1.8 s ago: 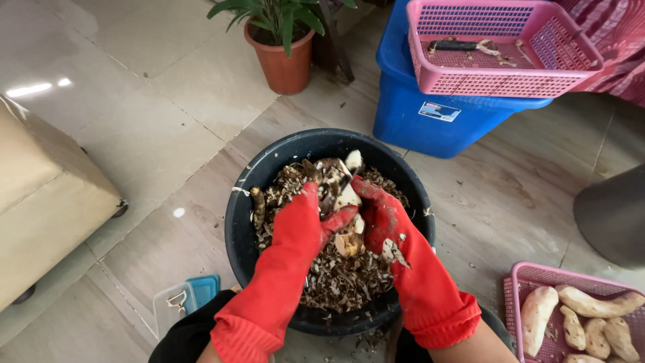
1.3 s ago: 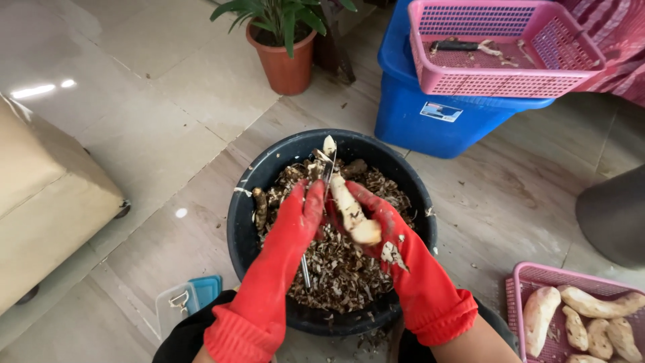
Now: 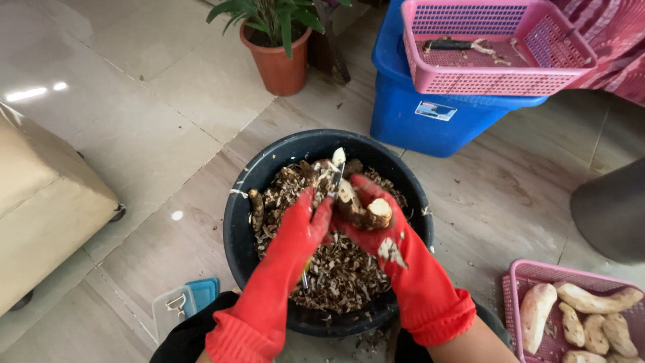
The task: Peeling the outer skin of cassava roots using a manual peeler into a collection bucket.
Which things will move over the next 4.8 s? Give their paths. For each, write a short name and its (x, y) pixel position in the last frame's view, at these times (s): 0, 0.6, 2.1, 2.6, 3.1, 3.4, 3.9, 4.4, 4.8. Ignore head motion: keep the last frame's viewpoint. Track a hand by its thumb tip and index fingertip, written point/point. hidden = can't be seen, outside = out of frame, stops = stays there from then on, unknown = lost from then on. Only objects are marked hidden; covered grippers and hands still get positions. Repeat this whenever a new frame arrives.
partly peeled cassava root: (353, 204) (344, 202) (341, 205) (336, 200) (338, 191) (347, 187) (341, 198) stops
yellow-handled peeler: (329, 188) (318, 185) (319, 196) (328, 207) (329, 203) (336, 205) (314, 191) (320, 194) (322, 195)
left hand: (339, 206)/(323, 196) (316, 193)/(303, 179) (327, 206)/(305, 193) (343, 217)/(316, 200) (351, 217)/(317, 194) (351, 217)/(329, 207) (343, 212)/(306, 178) (335, 206)/(308, 188) (332, 202)/(315, 194)
right hand: (351, 194)/(337, 184) (351, 183)/(345, 180) (347, 191)/(339, 185) (345, 185)/(341, 180) (347, 176)/(338, 174) (367, 178)/(350, 174) (367, 184)/(345, 190) (367, 188)/(346, 191) (361, 190)/(344, 192)

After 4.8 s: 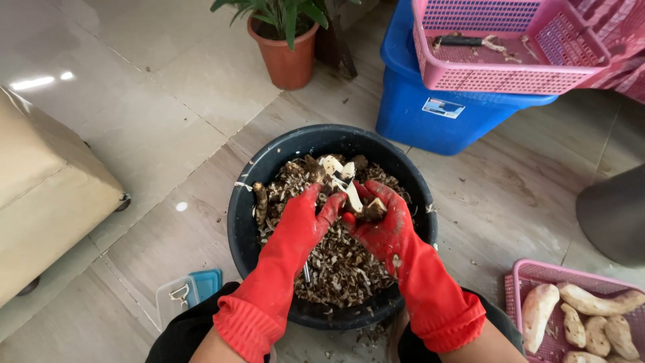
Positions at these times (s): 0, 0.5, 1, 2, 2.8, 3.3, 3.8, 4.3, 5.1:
yellow-handled peeler: (329, 189) (334, 190) (320, 174) (344, 199) (335, 189) (340, 198) (328, 182) stops
left hand: (339, 196)/(322, 188) (359, 212)/(329, 194) (327, 180)/(322, 184) (364, 218)/(341, 204) (360, 216)/(320, 187) (357, 210)/(327, 194) (330, 188)/(338, 201) (331, 187)/(322, 202) (333, 188)/(321, 189)
right hand: (368, 185)/(351, 187) (360, 180)/(347, 182) (361, 185)/(349, 180) (354, 189)/(351, 180) (345, 196)/(347, 170) (351, 178)/(346, 175) (359, 175)/(352, 176) (358, 185)/(355, 175) (352, 179)/(345, 177)

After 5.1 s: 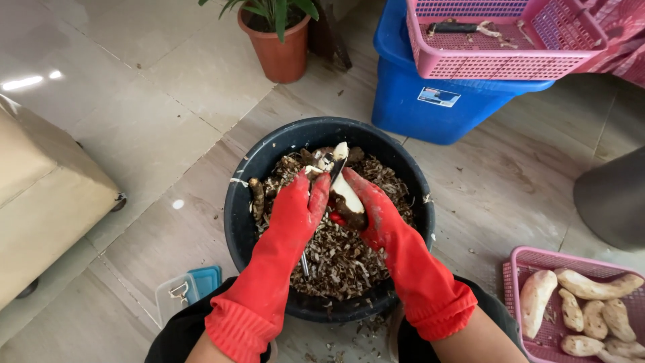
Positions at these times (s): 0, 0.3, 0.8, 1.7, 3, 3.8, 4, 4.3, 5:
partly peeled cassava root: (345, 192) (348, 194) (348, 193) (344, 187) (352, 180) (358, 172) (353, 177) (354, 179) (350, 184)
yellow-handled peeler: (326, 174) (340, 190) (338, 188) (314, 174) (339, 204) (343, 200) (344, 192) (326, 170) (332, 190)
left hand: (327, 182)/(315, 184) (339, 199)/(325, 207) (339, 195)/(325, 208) (322, 197)/(310, 205) (335, 217)/(322, 202) (342, 220)/(330, 205) (344, 208)/(334, 193) (333, 183)/(318, 192) (339, 197)/(322, 214)
right hand: (346, 172)/(340, 170) (351, 177)/(346, 186) (348, 176)/(345, 180) (348, 176)/(341, 176) (365, 164)/(357, 162) (373, 154)/(358, 164) (364, 165)/(359, 159) (366, 164)/(349, 176) (362, 173)/(347, 190)

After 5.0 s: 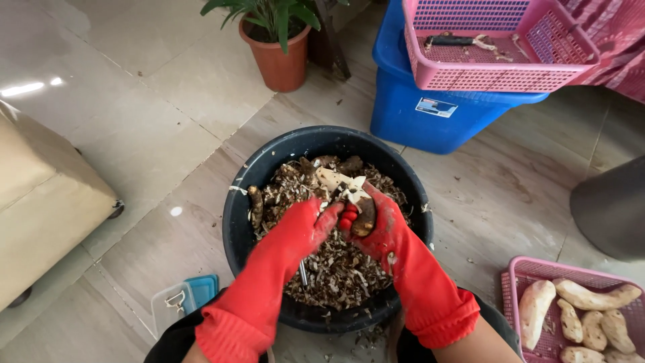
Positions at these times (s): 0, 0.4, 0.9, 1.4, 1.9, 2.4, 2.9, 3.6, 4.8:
partly peeled cassava root: (350, 194) (348, 190) (343, 191) (358, 183) (356, 189) (358, 192) (356, 196) (352, 193) (354, 175)
yellow-handled peeler: (333, 200) (331, 192) (333, 194) (350, 217) (341, 184) (341, 181) (345, 192) (345, 200) (330, 190)
left hand: (339, 207)/(323, 223) (331, 203)/(313, 212) (337, 205)/(321, 224) (358, 221)/(352, 234) (339, 189)/(342, 156) (354, 189)/(342, 148) (366, 197)/(358, 170) (367, 218)/(349, 165) (328, 189)/(327, 165)
right hand: (362, 183)/(347, 199) (363, 169)/(353, 179) (366, 175)/(359, 174) (380, 169)/(365, 159) (371, 168)/(364, 173) (365, 176)/(359, 172) (356, 185)/(353, 188) (364, 188)/(359, 195) (364, 164)/(352, 178)

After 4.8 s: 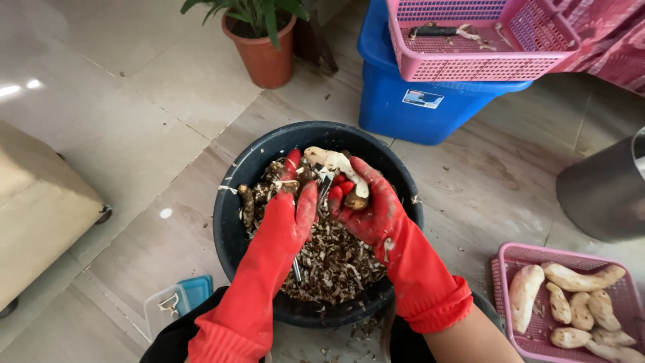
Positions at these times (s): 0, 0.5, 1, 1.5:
yellow-handled peeler: (319, 186) (321, 185) (338, 190) (328, 202)
left hand: (316, 185)/(315, 161) (311, 190)/(302, 140) (337, 194)/(339, 155) (327, 217)/(317, 201)
right hand: (353, 158)/(341, 173) (374, 160)/(346, 154) (333, 202)/(346, 164) (358, 156)/(347, 142)

